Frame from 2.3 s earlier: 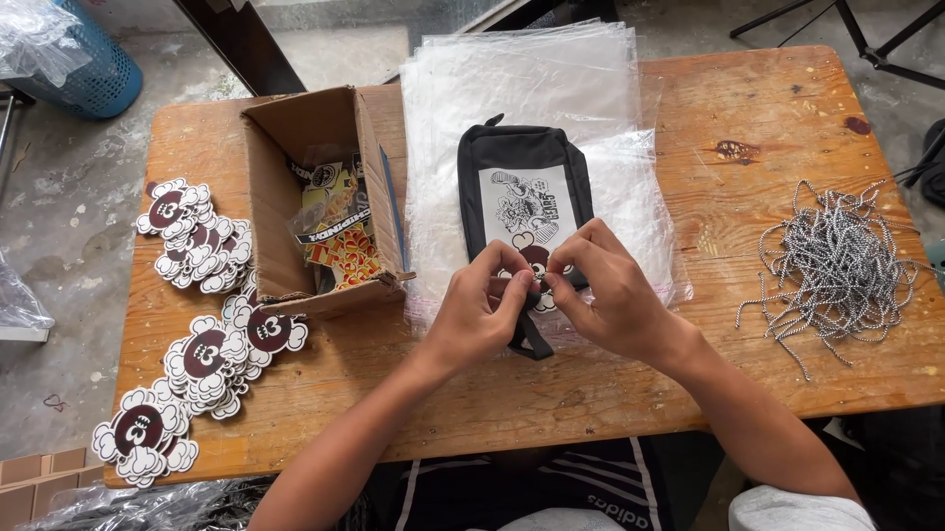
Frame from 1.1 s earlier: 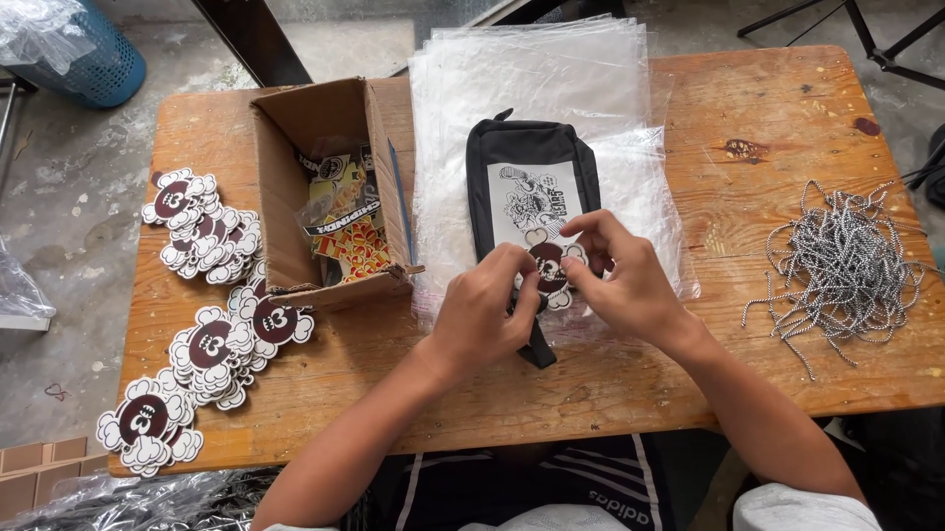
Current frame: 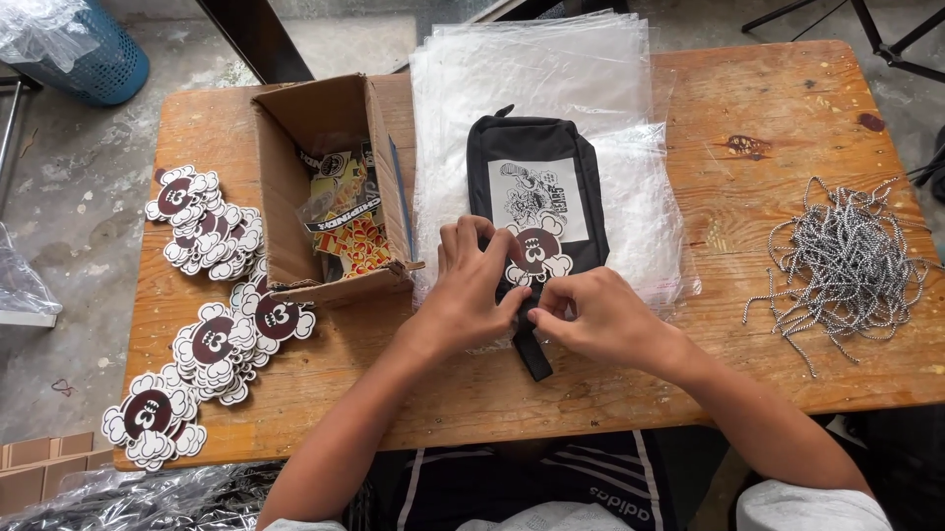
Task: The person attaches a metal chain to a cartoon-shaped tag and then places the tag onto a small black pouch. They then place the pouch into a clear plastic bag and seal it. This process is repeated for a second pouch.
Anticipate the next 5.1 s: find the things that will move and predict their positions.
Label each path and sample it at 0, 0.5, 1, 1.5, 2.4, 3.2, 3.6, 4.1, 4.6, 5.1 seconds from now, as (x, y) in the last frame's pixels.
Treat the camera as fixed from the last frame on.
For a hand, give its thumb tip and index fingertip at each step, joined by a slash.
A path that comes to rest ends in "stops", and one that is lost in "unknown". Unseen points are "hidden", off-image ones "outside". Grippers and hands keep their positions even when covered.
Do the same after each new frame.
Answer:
small black pouch: (536, 204) (534, 204) (546, 201) (608, 246) (711, 339) (677, 344) (634, 265) (589, 203) (604, 219) (585, 156)
cartoon tag with chain: (536, 249) (536, 249) (559, 254) (638, 318) (736, 382) (713, 389) (640, 289) (593, 228) (597, 250) (572, 179)
clear plastic bag: (543, 180) (543, 180) (543, 180) (543, 180) (542, 194) (560, 188) stops
left hand: (524, 294)/(514, 262) (517, 256)/(489, 215) (524, 224)/(472, 206) (653, 280)/(612, 293) (509, 280)/(503, 286) (557, 255)/(550, 256) (585, 278)/(589, 265) (582, 265)/(585, 262) (575, 262)/(578, 266) (553, 281)/(579, 284)
right hand: (533, 314)/(546, 323) (553, 289)/(576, 291) (624, 230)/(640, 224) (648, 319)/(656, 277) (786, 411)/(773, 367) (780, 404)/(767, 355) (690, 330)/(698, 281) (631, 260)/(634, 226) (651, 283)/(654, 245) (599, 215)/(614, 187)

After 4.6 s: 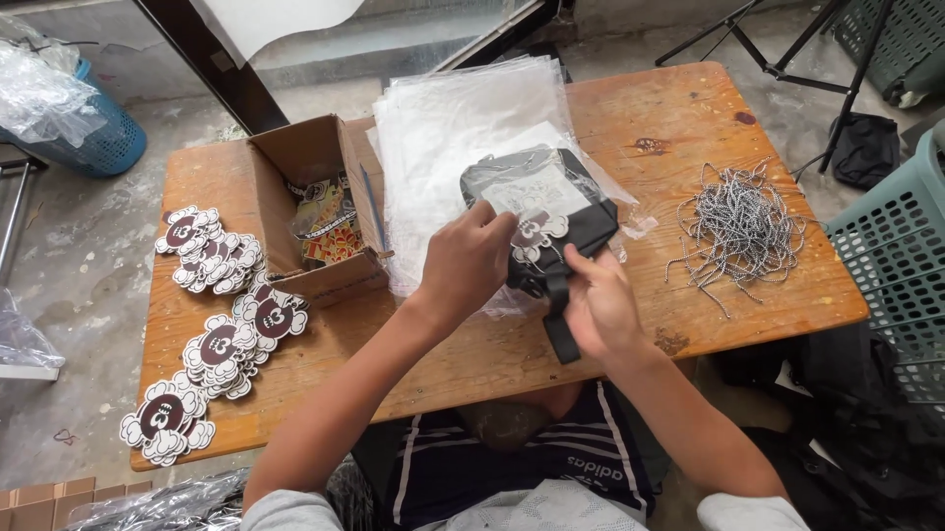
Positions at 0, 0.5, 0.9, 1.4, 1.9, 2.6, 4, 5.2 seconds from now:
small black pouch: (537, 209) (519, 165) (524, 173) (526, 171) (528, 167) (527, 175) stops
cartoon tag with chain: (532, 232) (509, 181) (517, 184) (517, 178) (521, 181) (523, 196) stops
left hand: (504, 231)/(507, 234) (483, 240)/(502, 239) (512, 301)/(486, 243) (442, 305)/(446, 285) (429, 295)/(429, 286) (470, 327)/(429, 286) (378, 298)/(344, 256) (439, 294)/(421, 259)
right hand: (570, 246)/(573, 220) (530, 204)/(539, 182) (535, 204)/(544, 191) (547, 219)/(558, 212) (544, 260)/(568, 233) (533, 333)/(559, 288) (306, 193)/(306, 193) (541, 255)/(536, 239)

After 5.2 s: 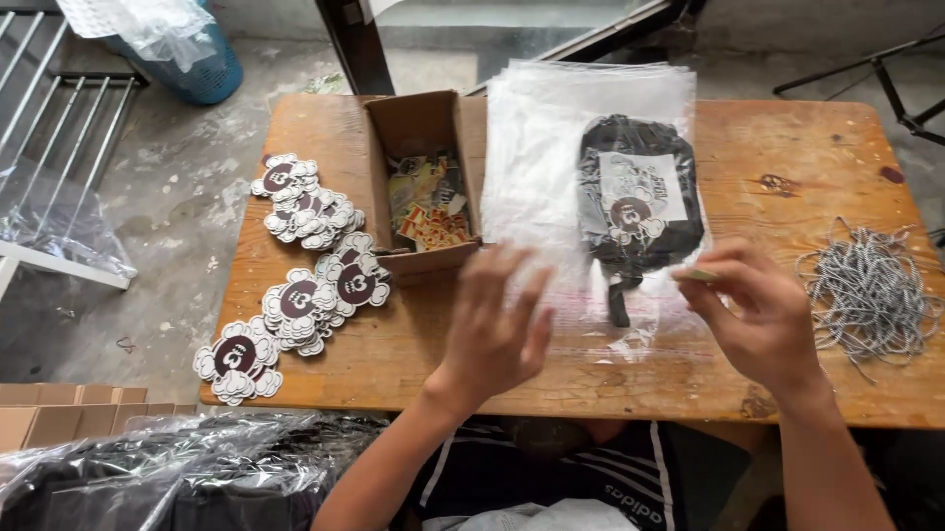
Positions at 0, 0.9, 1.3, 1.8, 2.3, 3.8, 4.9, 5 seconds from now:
narrow printed sticker: (694, 274) (655, 333) (644, 272) (639, 215) (647, 184) (658, 187) stops
left hand: (552, 307)/(546, 267) (624, 283)/(621, 280) (638, 279)/(637, 274) (643, 283)/(642, 279) (638, 289)/(637, 286) (515, 312)/(521, 304) (528, 263)/(525, 228) (525, 265)/(522, 229)
right hand: (678, 291)/(677, 273) (684, 376)/(678, 352) (648, 285)/(644, 290) (622, 262)/(645, 237) (607, 231)/(638, 182) (744, 303)/(735, 301) (720, 235)/(713, 242) (720, 236)/(716, 238)

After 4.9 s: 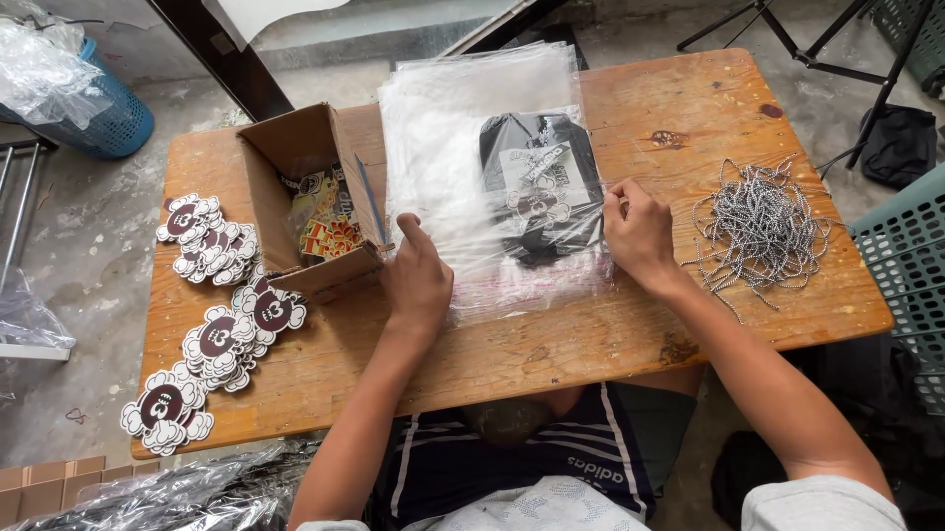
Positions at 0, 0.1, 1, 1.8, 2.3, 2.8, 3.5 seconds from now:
small black pouch: (540, 184) (540, 184) (540, 184) (534, 222) outside outside outside
clear plastic bag: (495, 180) (494, 178) (493, 177) (601, 167) (276, 487) outside outside
left hand: (429, 257)/(417, 225) (427, 261)/(415, 226) (495, 267)/(517, 227) (428, 271)/(371, 212) outside outside outside
right hand: (609, 197)/(605, 204) (611, 198)/(608, 200) (596, 206)/(604, 181) (643, 219)/(653, 184) (354, 482)/(317, 458) outside outside

